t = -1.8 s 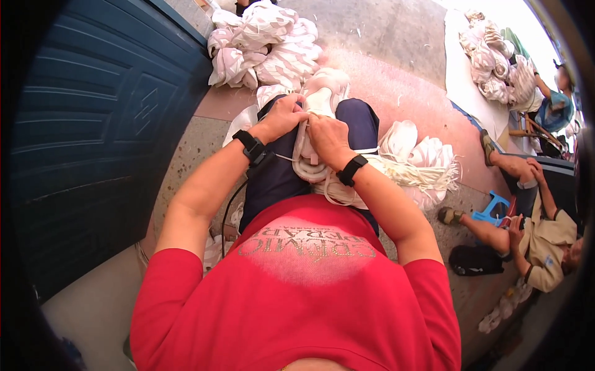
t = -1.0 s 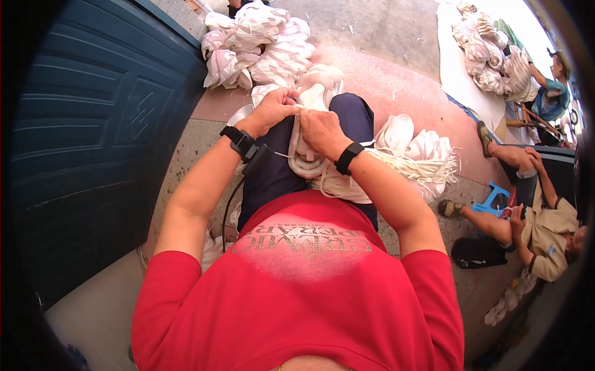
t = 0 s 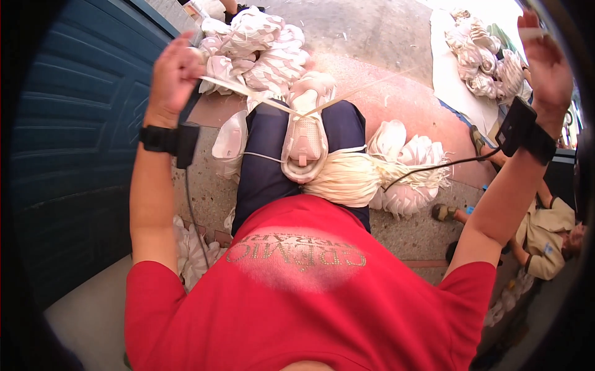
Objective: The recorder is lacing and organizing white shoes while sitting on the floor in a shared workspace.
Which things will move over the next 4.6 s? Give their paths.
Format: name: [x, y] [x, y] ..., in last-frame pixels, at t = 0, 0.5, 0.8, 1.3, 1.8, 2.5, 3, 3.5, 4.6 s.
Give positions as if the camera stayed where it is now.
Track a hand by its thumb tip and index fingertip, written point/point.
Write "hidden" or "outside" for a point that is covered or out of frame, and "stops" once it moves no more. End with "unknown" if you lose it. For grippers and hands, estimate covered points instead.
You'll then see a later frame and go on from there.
left hand: [186, 47]/[197, 37] [265, 107]/[269, 107] [287, 129]/[287, 124] [282, 135]/[282, 134] [285, 131]/[283, 133] [292, 125]/[286, 131] [289, 139]/[283, 134] [291, 134]/[291, 133] [289, 138]/[290, 136]

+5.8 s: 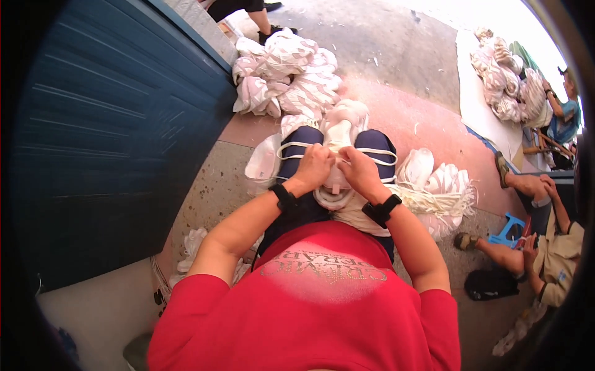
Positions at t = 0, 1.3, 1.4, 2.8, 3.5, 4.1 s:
white and pink shoe upper: [337, 153] [338, 172] [338, 172] [335, 161] stops
flat white shoelace: [337, 148] [358, 151] [358, 151] [333, 152] [334, 153] [338, 154]
left hand: [333, 159]/[329, 159] [365, 134]/[359, 140] [366, 131]/[362, 137] [325, 159]/[322, 153] [219, 103]/[221, 108] [320, 134]/[311, 145]
right hand: [342, 163]/[343, 152] [373, 143]/[372, 146] [369, 146]/[369, 148] [342, 161]/[340, 143] [378, 154]/[375, 144] [411, 155]/[408, 140]

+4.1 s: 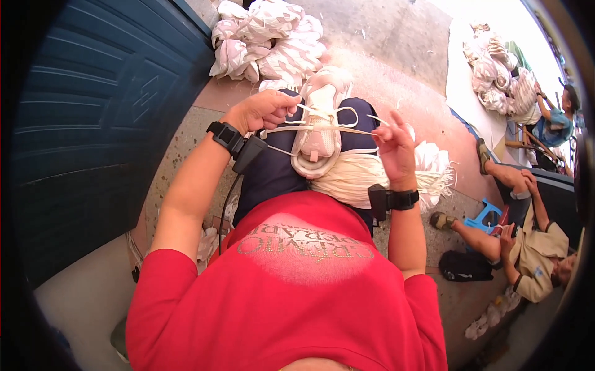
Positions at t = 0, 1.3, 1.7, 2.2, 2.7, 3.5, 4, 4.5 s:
left hand: [301, 101]/[291, 112] [229, 101]/[233, 101] [142, 89]/[145, 91] [269, 128]/[271, 124] [295, 128]/[293, 127] [300, 132]/[299, 131] [302, 141]/[294, 135] [296, 123]/[300, 110]
right hand: [397, 129]/[395, 114] [344, 107]/[343, 114] [340, 112]/[338, 112] [343, 138]/[341, 140] [346, 133]/[347, 137] [337, 138]/[337, 140] [338, 139]/[345, 139] [339, 139]/[338, 135]

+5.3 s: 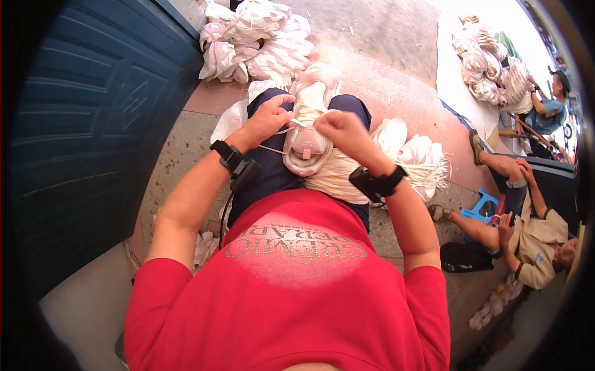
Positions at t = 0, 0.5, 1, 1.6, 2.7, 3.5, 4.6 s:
white and pink shoe upper: [310, 126] [307, 116] [309, 135] [304, 143] [309, 127] [308, 128] [312, 125]
flat white shoelace: [308, 119] [310, 115] [336, 114] [324, 94] [307, 120] stops
left hand: [292, 116]/[294, 102] [290, 113]/[293, 99] [313, 114]/[318, 106] [328, 126]/[322, 126] [235, 87]/[241, 94] [282, 134]/[280, 136] [294, 143]/[294, 141]
right hand: [322, 120]/[320, 120] [300, 133]/[303, 136] [464, 89]/[459, 100] [413, 60]/[404, 77] [353, 128]/[350, 127] [333, 139]/[334, 137] [330, 142]/[329, 142]

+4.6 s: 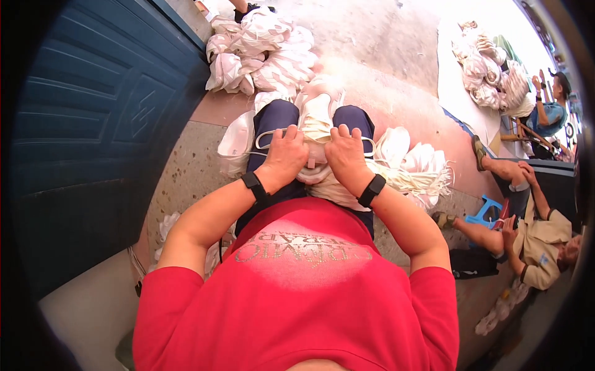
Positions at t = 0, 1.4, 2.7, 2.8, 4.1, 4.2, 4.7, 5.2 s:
white and pink shoe upper: [237, 136] [235, 142] [306, 140] [307, 138] [314, 139] [316, 133] [325, 121] [325, 121]
flat white shoelace: hidden hidden hidden hidden [352, 150] [350, 147] [331, 146] [330, 156]
left hand: [300, 152]/[300, 150] [215, 155]/[213, 156] [248, 135]/[254, 137] [248, 138]/[252, 140] [299, 188]/[307, 175] [301, 181]/[309, 167] [316, 140]/[320, 146] [329, 134]/[336, 133]
right hand: [334, 151]/[333, 151] [364, 158]/[364, 156] [320, 132]/[315, 125] [323, 130]/[317, 122] [325, 168]/[335, 161] [327, 161]/[337, 154] [352, 130]/[346, 123] [351, 139]/[340, 151]

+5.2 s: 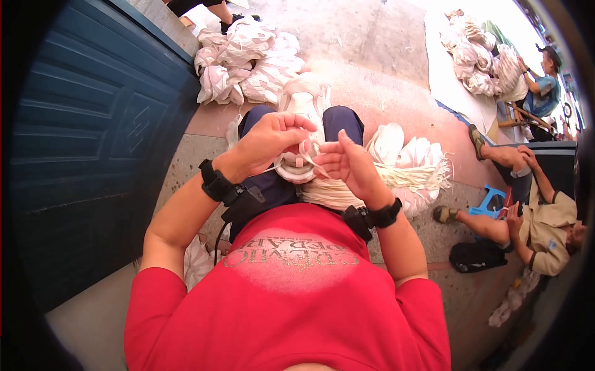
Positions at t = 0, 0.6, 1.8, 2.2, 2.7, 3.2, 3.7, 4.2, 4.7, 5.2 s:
white and pink shoe upper: [302, 116] [300, 135] stops
flat white shoelace: [311, 158] [353, 130] [317, 128] [308, 125] [309, 115] [306, 115] [306, 115] [300, 112] [289, 111] [285, 111]
left hand: [307, 135]/[315, 134] [283, 143]/[284, 127] [279, 107]/[276, 107] [300, 120]/[292, 114] [303, 118]/[296, 114] [302, 117]/[297, 115] [303, 117]/[297, 115] [298, 118]/[297, 109] [166, 95]/[164, 96] [102, 108]/[105, 108]
right hand: [332, 138]/[322, 152] [438, 108]/[426, 101] [321, 120]/[318, 126] [318, 126]/[319, 125] [319, 115]/[319, 117] [316, 117]/[316, 116] [313, 117]/[314, 116] [309, 116]/[304, 108] [371, 127]/[370, 126] [544, 156]/[545, 147]

